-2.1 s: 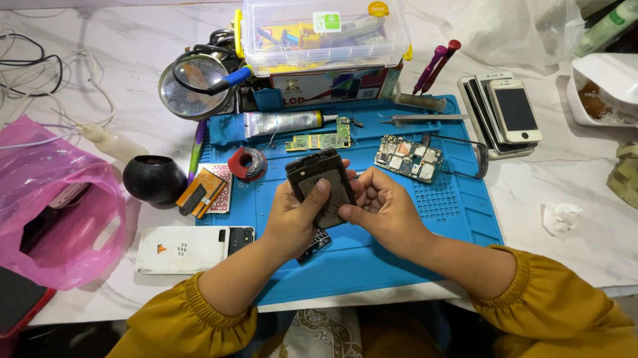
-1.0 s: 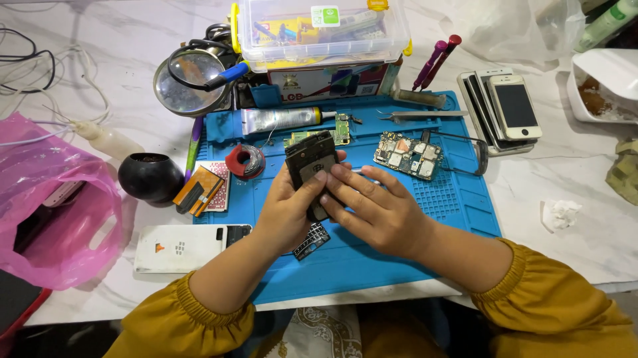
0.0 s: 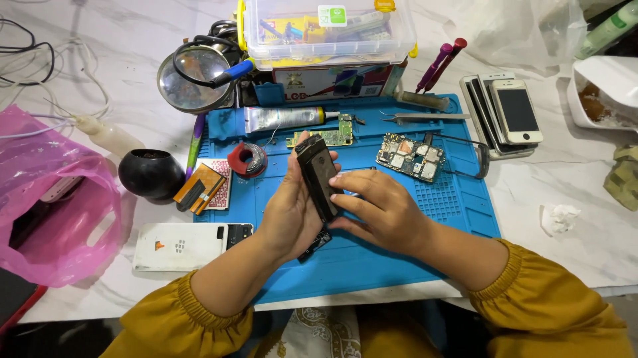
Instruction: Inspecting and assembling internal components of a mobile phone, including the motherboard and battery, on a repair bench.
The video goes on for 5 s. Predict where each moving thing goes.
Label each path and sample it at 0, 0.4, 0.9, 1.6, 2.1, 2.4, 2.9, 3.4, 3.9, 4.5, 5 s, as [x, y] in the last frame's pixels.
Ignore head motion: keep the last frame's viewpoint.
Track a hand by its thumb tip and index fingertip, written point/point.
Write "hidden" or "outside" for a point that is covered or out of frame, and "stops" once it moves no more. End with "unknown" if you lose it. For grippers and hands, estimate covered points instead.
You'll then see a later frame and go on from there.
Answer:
black phone chassis with metal plate: [320, 179] [321, 172] [323, 176] [330, 152] [331, 147] [333, 150] [336, 173] [272, 140] [272, 141] [260, 123] [294, 137]
small black LCD screen: hidden hidden hidden [309, 176] [337, 156] [342, 158] [352, 167] [327, 259] [320, 267] [335, 264] [334, 259]
left hand: [290, 165]/[308, 138] [308, 172]/[290, 131] [310, 175]/[297, 142] [317, 205]/[287, 123] [321, 164]/[313, 137] [328, 165]/[322, 140] [314, 154]/[334, 145] [235, 130]/[265, 122] [218, 137]/[262, 117] [206, 130]/[243, 97] [257, 140]/[282, 111]
right hand: [328, 218]/[331, 198] [354, 203]/[342, 186] [355, 203]/[346, 188] [367, 164]/[357, 154] [372, 162]/[361, 152] [363, 176]/[376, 137] [360, 189]/[370, 144] [338, 271]/[325, 245] [320, 263]/[309, 249] [326, 244]/[322, 241] [460, 185]/[453, 142]

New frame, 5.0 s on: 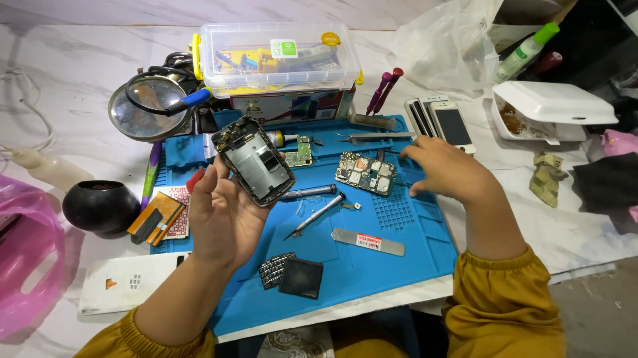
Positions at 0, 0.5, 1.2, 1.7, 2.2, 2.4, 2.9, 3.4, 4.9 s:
black phone chassis with metal plate: [253, 162] [264, 168] [303, 196] [304, 199] [265, 183] [259, 195] [258, 204] [286, 201] [298, 212]
small black LCD screen: [301, 277] [301, 277] [301, 277] [301, 277] [300, 276] [298, 276] [332, 208] [344, 185] [324, 201]
black phone front bezel frame: [411, 169] [418, 108] [308, 191] [308, 196] [265, 174] [254, 183] [236, 199] [288, 190] [308, 204]
left hand: [215, 166]/[240, 138] [235, 176]/[249, 140] [278, 189]/[295, 165] [294, 199]/[300, 168] [266, 202]/[258, 153] [242, 178]/[268, 158] [247, 174]/[284, 181] [274, 182]/[281, 173] [295, 205]/[311, 171]
right hand: [412, 197]/[402, 159] [418, 134]/[424, 116] [336, 196]/[326, 213] [334, 201]/[322, 209] [307, 294]/[296, 262] [292, 300]/[282, 258] [339, 224]/[323, 173] [352, 175]/[347, 179] [337, 195]/[343, 185]

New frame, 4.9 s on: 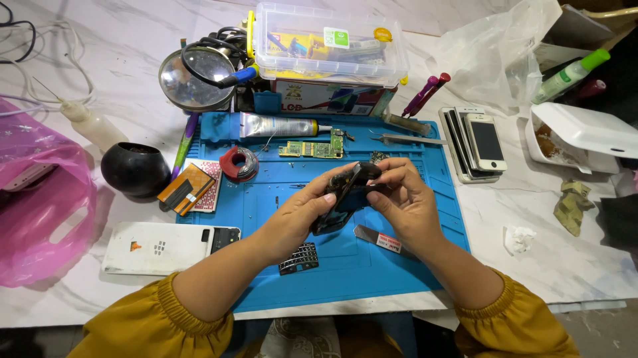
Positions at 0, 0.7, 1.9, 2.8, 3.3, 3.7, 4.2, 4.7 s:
black phone chassis with metal plate: [332, 204] [336, 209] [334, 206] [338, 210] [337, 212] [333, 217] stops
small black LCD screen: [355, 197] [357, 203] [356, 200] [358, 200] [361, 201] [361, 204] [362, 208] [360, 210]
black phone front bezel frame: [349, 197] [349, 202] [352, 198] [357, 205] [360, 205] [360, 206] [361, 213] [359, 214]
left hand: [330, 196]/[349, 165] [345, 218]/[354, 167] [346, 210]/[349, 162] [349, 218]/[358, 170] [347, 216]/[357, 171] [345, 206]/[354, 165] [346, 212]/[355, 170] [348, 217]/[356, 171]
right hand: [370, 192]/[377, 183] [366, 197]/[385, 186] [374, 188]/[378, 174] [374, 192]/[382, 188] [374, 197]/[377, 188] [368, 220]/[398, 165] [359, 226]/[372, 194] [361, 230]/[373, 198]

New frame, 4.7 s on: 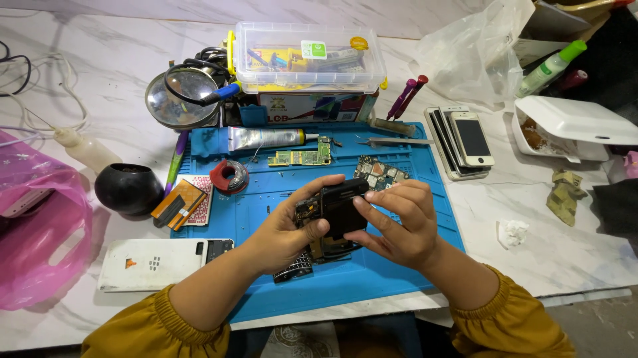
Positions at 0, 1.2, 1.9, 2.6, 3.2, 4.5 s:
left hand: [331, 222]/[337, 176] [332, 215]/[341, 181] [337, 219]/[342, 182] [333, 210]/[339, 184] [333, 217]/[340, 184] [326, 208]/[324, 181]
right hand: [347, 234]/[355, 202] [350, 235]/[363, 174] [359, 226]/[361, 175] [361, 203]/[359, 202] [366, 197]/[357, 197] [361, 201]/[360, 174]

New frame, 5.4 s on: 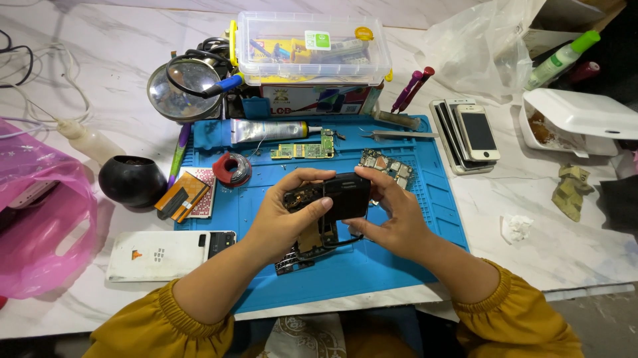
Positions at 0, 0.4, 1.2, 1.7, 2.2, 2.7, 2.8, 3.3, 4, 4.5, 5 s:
black phone chassis with metal plate: [308, 222] [304, 218] [300, 209] [301, 210] [299, 208] [300, 207] [300, 207] [304, 209] [305, 211] [307, 212] [311, 217]
small black LCD screen: [347, 202] [337, 197] [333, 190] [333, 190] [332, 189] [331, 185] [332, 189] [336, 193] [341, 195] [338, 203] [328, 209]
black phone front bezel frame: [345, 210] [337, 204] [331, 197] [332, 199] [331, 196] [330, 192] [331, 195] [335, 198] [341, 203] [338, 209] [328, 218]
left hand: [328, 202]/[329, 175] [323, 189]/[323, 162] [315, 182]/[316, 159] [316, 182]/[317, 159] [312, 181]/[312, 157] [312, 179]/[310, 153] [314, 182]/[312, 157] [318, 187]/[318, 160] [320, 187]/[322, 165] [273, 164]/[323, 157] [278, 175]/[328, 161]
right hand: [347, 222]/[360, 166] [345, 229]/[365, 162] outside unknown

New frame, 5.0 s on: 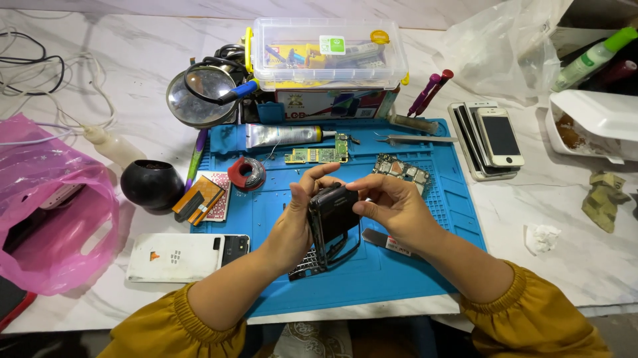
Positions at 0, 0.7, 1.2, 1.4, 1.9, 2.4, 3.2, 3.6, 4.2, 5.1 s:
small black LCD screen: [340, 216] [344, 211] [349, 205] [351, 203] [351, 202] [347, 207] [341, 217] [349, 214] [344, 223] [338, 224]
black phone front bezel frame: [339, 225] [344, 220] [350, 213] [351, 212] [352, 210] [347, 214] [340, 228] [350, 224] [345, 235] [338, 234]
left hand: [288, 183]/[340, 167] [288, 182]/[335, 164] [290, 180]/[331, 163] [291, 180]/[330, 163] [299, 182]/[331, 164] [303, 180]/[330, 164] [301, 184]/[337, 168] [298, 185]/[335, 166] [294, 183]/[331, 166] [321, 229]/[323, 159]
right hand: [351, 204]/[347, 183] [355, 200]/[352, 179] [360, 193]/[358, 173] [361, 190]/[359, 171] [362, 188]/[361, 167] [358, 196]/[356, 174] [351, 205]/[348, 184] [357, 199]/[352, 177] [349, 209]/[342, 187] [343, 210]/[338, 189]

